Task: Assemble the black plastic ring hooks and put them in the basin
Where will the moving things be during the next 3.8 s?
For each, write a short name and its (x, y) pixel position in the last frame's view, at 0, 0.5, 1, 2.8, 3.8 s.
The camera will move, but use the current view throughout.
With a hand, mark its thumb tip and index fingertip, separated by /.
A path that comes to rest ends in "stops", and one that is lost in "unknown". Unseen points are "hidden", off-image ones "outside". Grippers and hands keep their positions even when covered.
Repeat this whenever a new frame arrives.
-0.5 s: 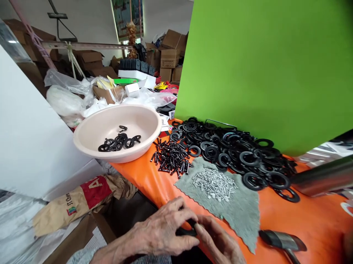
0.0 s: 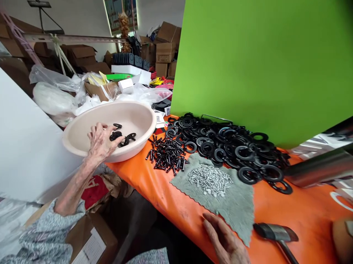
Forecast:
black plastic pin: hidden hidden (180, 193) (219, 233) (209, 220)
black plastic ring: hidden hidden hidden (211, 187) (198, 217)
left hand: (122, 136)/(118, 132) (170, 170)/(173, 165) (182, 191)/(181, 196) (208, 183)/(204, 184) (204, 220)/(208, 225)
right hand: (204, 223)/(201, 216) (205, 193)/(203, 197) (208, 205)/(208, 207) (232, 234)/(221, 231) (218, 220)/(207, 213)

